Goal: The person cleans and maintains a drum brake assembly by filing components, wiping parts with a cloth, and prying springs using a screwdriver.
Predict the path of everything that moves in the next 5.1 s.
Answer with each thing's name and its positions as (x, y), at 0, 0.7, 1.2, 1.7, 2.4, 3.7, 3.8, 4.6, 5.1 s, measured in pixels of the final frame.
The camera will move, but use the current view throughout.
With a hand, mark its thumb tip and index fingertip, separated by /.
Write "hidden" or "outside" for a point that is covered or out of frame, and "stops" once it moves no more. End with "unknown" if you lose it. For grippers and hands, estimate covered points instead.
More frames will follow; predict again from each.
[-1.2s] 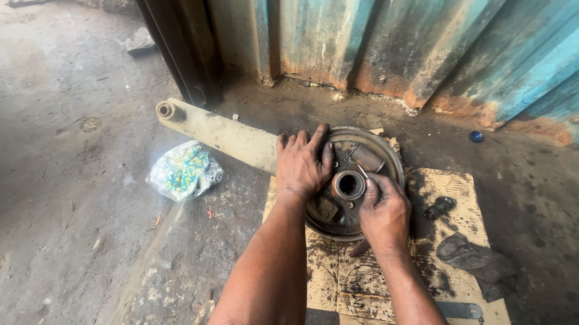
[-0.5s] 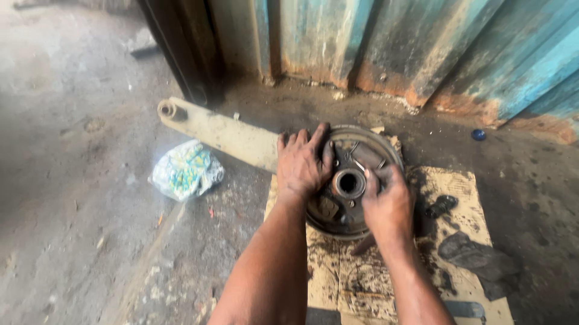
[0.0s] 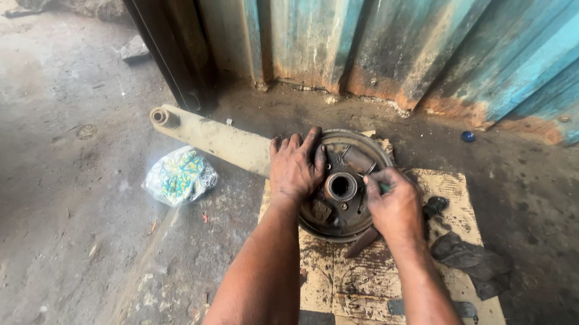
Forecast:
green-handled screwdriver: (375, 183) (379, 190) (373, 197) (361, 181) (366, 191) (390, 255) stops
dark greasy cloth rag: (472, 263) (472, 263) (472, 263) (472, 263) (472, 263) hidden hidden (382, 187) (354, 190)
left hand: (321, 147)/(315, 124) (321, 147)/(315, 125) (319, 148)/(312, 126) (320, 149)/(313, 127) (316, 148)/(314, 129) (304, 151)/(307, 133) (303, 151)/(305, 133) (341, 155)/(334, 127) (330, 156)/(327, 154)
right hand: (371, 187)/(373, 187) (373, 188)/(375, 188) (366, 196)/(368, 189) (358, 191)/(359, 179) (359, 191)/(362, 189) (342, 156)/(323, 155) (351, 145)/(334, 150) (386, 164)/(385, 155) (369, 201)/(372, 198)

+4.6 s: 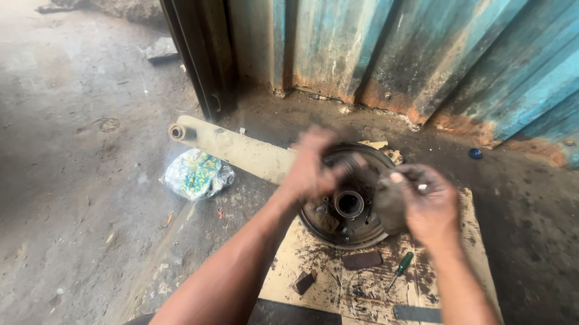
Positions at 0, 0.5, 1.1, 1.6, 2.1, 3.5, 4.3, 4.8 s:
dark greasy cloth rag: (391, 203) (363, 203) (368, 203) (353, 186) (377, 195) (324, 164) (376, 202) (396, 190)
left hand: (353, 169)/(347, 142) (342, 169)/(339, 166) (327, 159)/(317, 154) (303, 135)/(293, 135) (328, 149)/(320, 145) (278, 113)/(261, 119) (336, 156)/(343, 148) (342, 163)/(346, 145)
right hand: (395, 180)/(394, 172) (375, 213)/(378, 211) (386, 203)/(395, 206) (392, 200)/(398, 198) (433, 191)/(437, 193) (393, 185)/(401, 186) (364, 220)/(366, 201) (368, 209)/(379, 192)

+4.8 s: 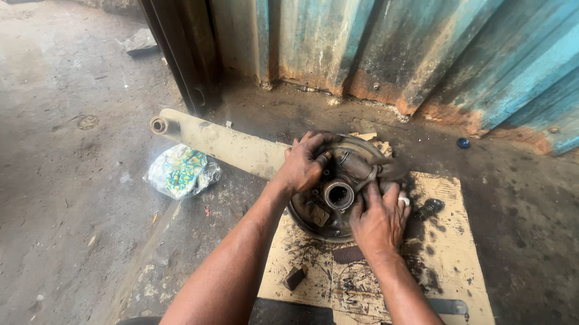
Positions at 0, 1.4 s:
dark greasy cloth rag: (387, 181) (396, 200)
left hand: (332, 154)/(336, 137) (313, 167)/(333, 147)
right hand: (360, 201)/(370, 183) (392, 190)/(400, 195)

